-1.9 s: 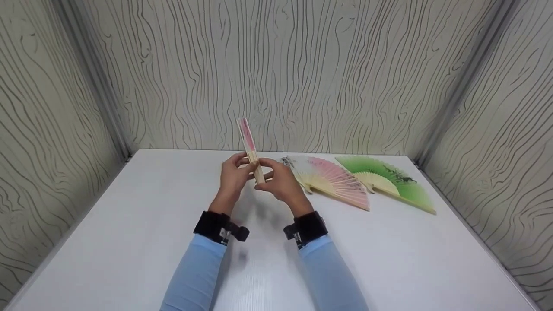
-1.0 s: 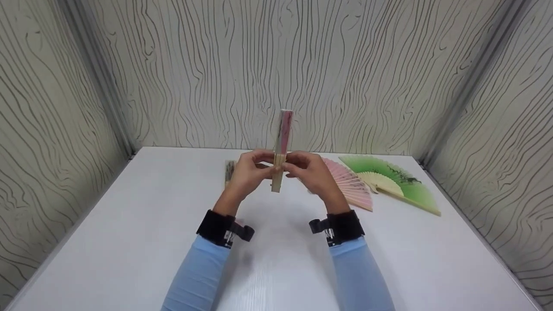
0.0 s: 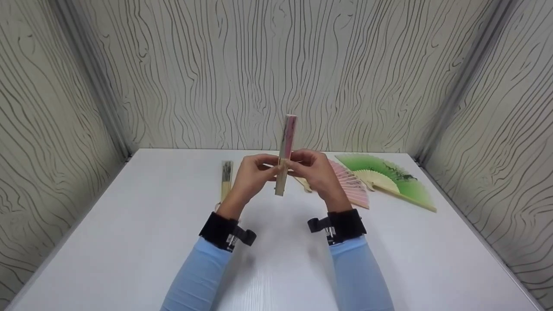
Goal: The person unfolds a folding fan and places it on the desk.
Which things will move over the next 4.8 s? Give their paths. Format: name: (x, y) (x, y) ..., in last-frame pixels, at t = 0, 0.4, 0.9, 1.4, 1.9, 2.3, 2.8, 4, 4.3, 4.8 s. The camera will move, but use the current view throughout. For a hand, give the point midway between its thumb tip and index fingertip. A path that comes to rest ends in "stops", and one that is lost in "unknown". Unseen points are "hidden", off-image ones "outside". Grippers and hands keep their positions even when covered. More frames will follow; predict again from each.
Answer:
pink and white folding fan: (286, 154) (286, 155) (286, 154) (287, 150) (283, 140) (282, 137) (281, 129) (267, 118) (256, 121) (246, 139)
left hand: (290, 171) (291, 173) (291, 173) (285, 170) (275, 164) (274, 162) (269, 159) (249, 155) (238, 154) (224, 153)
right hand: (291, 168) (292, 169) (294, 170) (299, 168) (306, 163) (308, 161) (313, 159) (323, 154) (324, 164) (302, 198)

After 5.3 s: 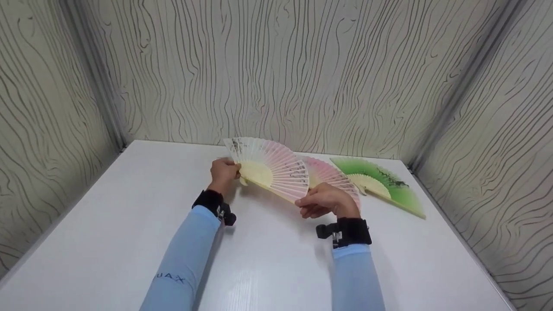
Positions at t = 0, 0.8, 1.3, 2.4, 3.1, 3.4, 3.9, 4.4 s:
pink and white folding fan: (265, 166) (253, 177) (258, 178) (253, 180) stops
white floral folding fan with pink tassel: (213, 170) (213, 170) (213, 170) (213, 170) (213, 170) (213, 170) (193, 152) (166, 155)
left hand: (244, 172) (227, 185) (231, 185) (223, 173) (205, 174) (211, 172) (211, 187) (199, 192)
right hand: (304, 213) (284, 225) (289, 231) (294, 213) (244, 164) (217, 161) (205, 180) (199, 187)

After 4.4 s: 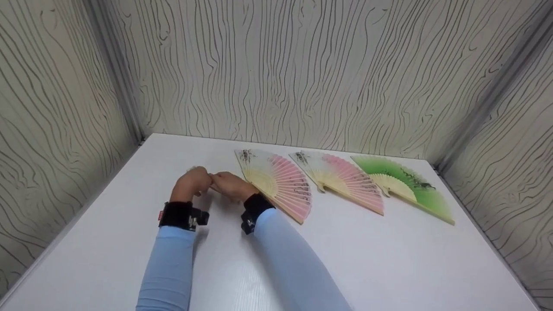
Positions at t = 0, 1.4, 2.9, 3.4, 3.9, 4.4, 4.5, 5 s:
white floral folding fan with pink tassel: (199, 175) (283, 170) (308, 168) (308, 169) (306, 168) (305, 168) (305, 166) (306, 163)
left hand: (217, 189) (289, 174) (308, 173) (305, 174) (304, 177) (302, 175) stops
right hand: (217, 184) (289, 177) (311, 174) stops

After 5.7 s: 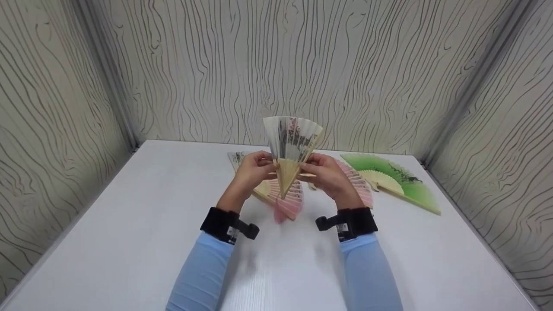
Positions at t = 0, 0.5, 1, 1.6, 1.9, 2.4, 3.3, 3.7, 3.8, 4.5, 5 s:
white floral folding fan with pink tassel: (289, 152) (289, 148) (290, 147) (289, 143) (289, 140) (287, 133) (276, 118) (254, 119) (253, 119) (214, 143) (200, 168)
left hand: (284, 170) (282, 169) (282, 168) (279, 166) (277, 164) (272, 160) (254, 152) (233, 149) (229, 149) (185, 153) (175, 174)
right hand: (304, 169) (308, 168) (310, 167) (312, 164) (315, 163) (319, 161) (322, 154) (310, 161) (308, 164) (255, 202) (232, 218)

